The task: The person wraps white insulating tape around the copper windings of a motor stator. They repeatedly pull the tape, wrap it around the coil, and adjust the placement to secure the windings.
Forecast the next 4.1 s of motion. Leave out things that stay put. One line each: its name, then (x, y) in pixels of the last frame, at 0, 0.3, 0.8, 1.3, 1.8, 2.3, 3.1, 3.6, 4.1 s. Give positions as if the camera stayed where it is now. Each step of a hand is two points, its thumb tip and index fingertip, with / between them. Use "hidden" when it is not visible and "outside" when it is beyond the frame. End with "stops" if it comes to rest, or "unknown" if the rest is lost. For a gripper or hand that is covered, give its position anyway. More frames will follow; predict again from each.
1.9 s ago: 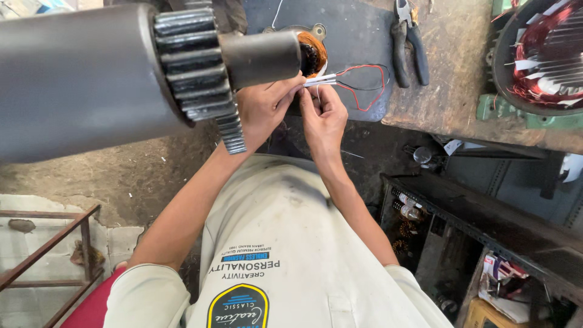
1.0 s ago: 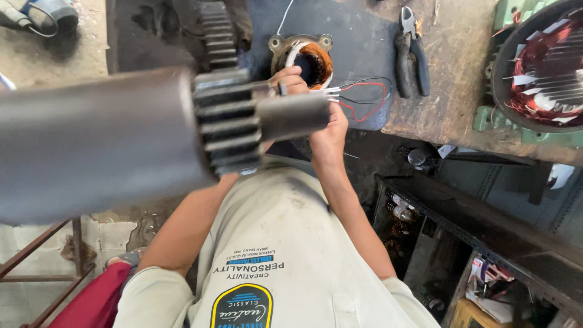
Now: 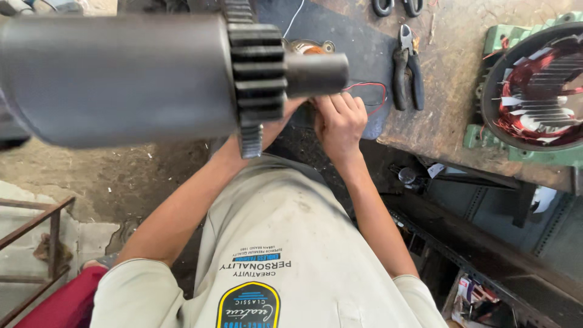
white insulating tape strip: hidden (324, 89) (319, 88) (319, 85) (314, 98) (327, 106) (332, 87) (334, 80) (351, 109)
left hand: (297, 101)/(303, 92) (302, 104)/(305, 88) (304, 95)/(304, 96) (305, 99)/(307, 86) (304, 97)/(310, 91) (306, 101)/(310, 93) (312, 95)/(315, 94) (307, 87)/(310, 85) (300, 97)/(306, 94)
right hand: (319, 104)/(315, 93) (313, 98)/(314, 81) (315, 96)/(315, 85) (311, 95)/(313, 84) (308, 104)/(304, 105) (313, 103)/(328, 112) (321, 96)/(323, 88) (320, 93)/(324, 79) (351, 127)/(352, 124)

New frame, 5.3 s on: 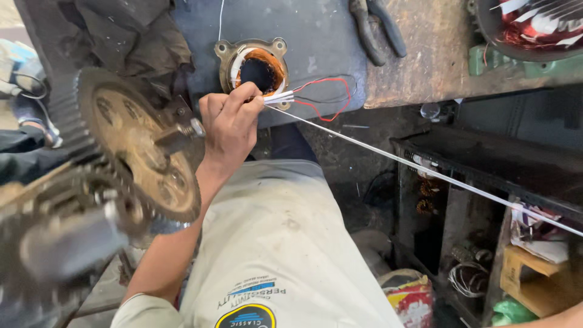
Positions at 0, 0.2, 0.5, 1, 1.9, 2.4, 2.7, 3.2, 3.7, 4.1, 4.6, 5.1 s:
white insulating tape strip: (407, 158) (418, 165) (335, 129) (301, 101) (290, 98) (297, 89) (283, 99) (278, 116) (273, 118) (277, 129) (301, 149) (280, 116)
thin copper wire needle: hidden hidden (315, 119) (287, 91) hidden hidden hidden (291, 137) (271, 140) (265, 142) (329, 207) hidden
left hand: (257, 109)/(264, 99) (258, 111)/(263, 100) (265, 123)/(268, 111) (274, 126)/(269, 123) (263, 128)/(266, 115) (259, 105)/(262, 96) (263, 103)/(261, 94) (260, 101)/(260, 95) (260, 103)/(263, 94) (261, 101)/(260, 95) (263, 104)/(261, 96) (264, 100)/(261, 89)

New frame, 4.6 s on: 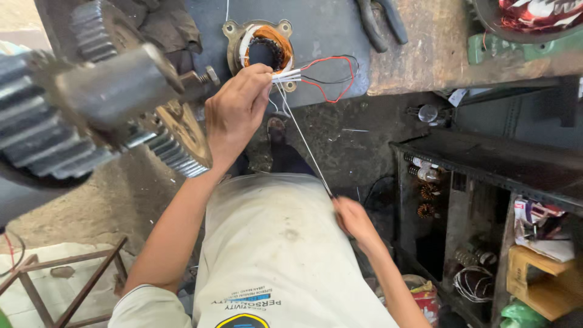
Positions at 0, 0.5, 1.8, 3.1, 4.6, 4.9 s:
white insulating tape strip: (304, 141) (285, 99) (277, 70) (302, 79) (429, 140) (414, 151)
left hand: (269, 86)/(267, 76) (270, 82)/(267, 69) (267, 78)/(272, 62) (272, 71)/(268, 48) (270, 79)/(270, 68) (270, 79)/(269, 68)
right hand: (329, 195)/(334, 213) (283, 111)/(299, 92) (286, 82)/(276, 73) (285, 62)/(285, 53) (526, 186)/(529, 181) (567, 244)/(577, 237)

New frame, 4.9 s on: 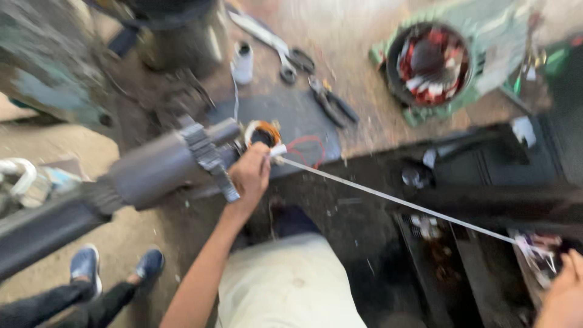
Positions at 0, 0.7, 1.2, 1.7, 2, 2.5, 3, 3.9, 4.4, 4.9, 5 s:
white insulating tape strip: (396, 200) (293, 146) (290, 148) (287, 150) (282, 151) (289, 166) (275, 173) (305, 170) (273, 170) (280, 170) (285, 173)
thin copper wire needle: hidden hidden hidden hidden hidden hidden hidden hidden hidden (290, 182) (308, 204)
left hand: (268, 155)/(267, 147) (274, 173)/(270, 162) (276, 173)/(273, 164) (273, 174)/(273, 164) (271, 171)/(270, 161) (269, 164)/(267, 156) (269, 157)/(266, 152) stops
right hand: (551, 254)/(556, 246) (294, 141)/(278, 132) (291, 144)/(272, 136) (286, 149)/(267, 141) (280, 151)/(260, 140) (296, 169)/(296, 158) (281, 194)/(278, 186) (314, 159)/(311, 159) (307, 178)/(310, 163) (293, 192)/(294, 183) (319, 222)/(319, 214)

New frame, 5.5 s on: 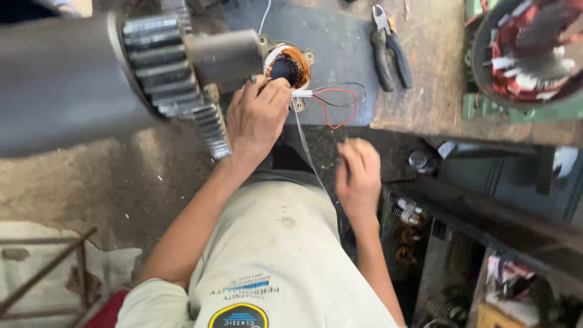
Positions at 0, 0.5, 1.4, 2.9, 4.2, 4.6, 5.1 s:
white insulating tape strip: (307, 150) (296, 112) (300, 105) (314, 119) (312, 109) (320, 108) (369, 138)
left hand: (287, 106)/(288, 94) (286, 102)/(288, 88) (289, 106)/(290, 90) (289, 93)/(293, 75) (294, 92)/(296, 74) (288, 94)/(293, 83) (286, 95)/(289, 84)
right hand: (346, 163)/(345, 150) (311, 92)/(311, 83) (315, 118)/(310, 110) (305, 95)/(293, 71) (313, 78)/(310, 66) (353, 36)/(332, 43) (444, 190)/(446, 184)

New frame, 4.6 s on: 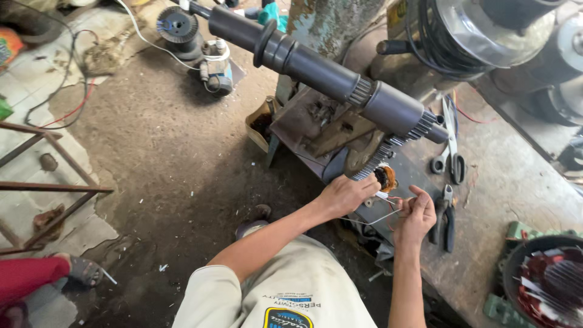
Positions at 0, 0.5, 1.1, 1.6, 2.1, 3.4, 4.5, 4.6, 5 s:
white insulating tape strip: (381, 217) (394, 275) (398, 310) (445, 316) (399, 242) (371, 263) (354, 230) (365, 228) (371, 226)
thin copper wire needle: hidden hidden hidden hidden (350, 236) outside (388, 285) (385, 281) (384, 266)
left hand: (371, 190)/(378, 186) (365, 192)/(372, 187) (361, 197)/(370, 187) (362, 195)/(366, 186) (362, 201)/(366, 190) (357, 198)/(360, 191) (350, 195)/(355, 189) (356, 195)/(358, 189) (365, 195)/(366, 187)
right hand: (431, 188)/(414, 184) outside outside outside (367, 248)/(365, 236) (429, 319)/(430, 319) (385, 304)/(386, 295) (387, 289)/(388, 280) (390, 277)/(393, 272)

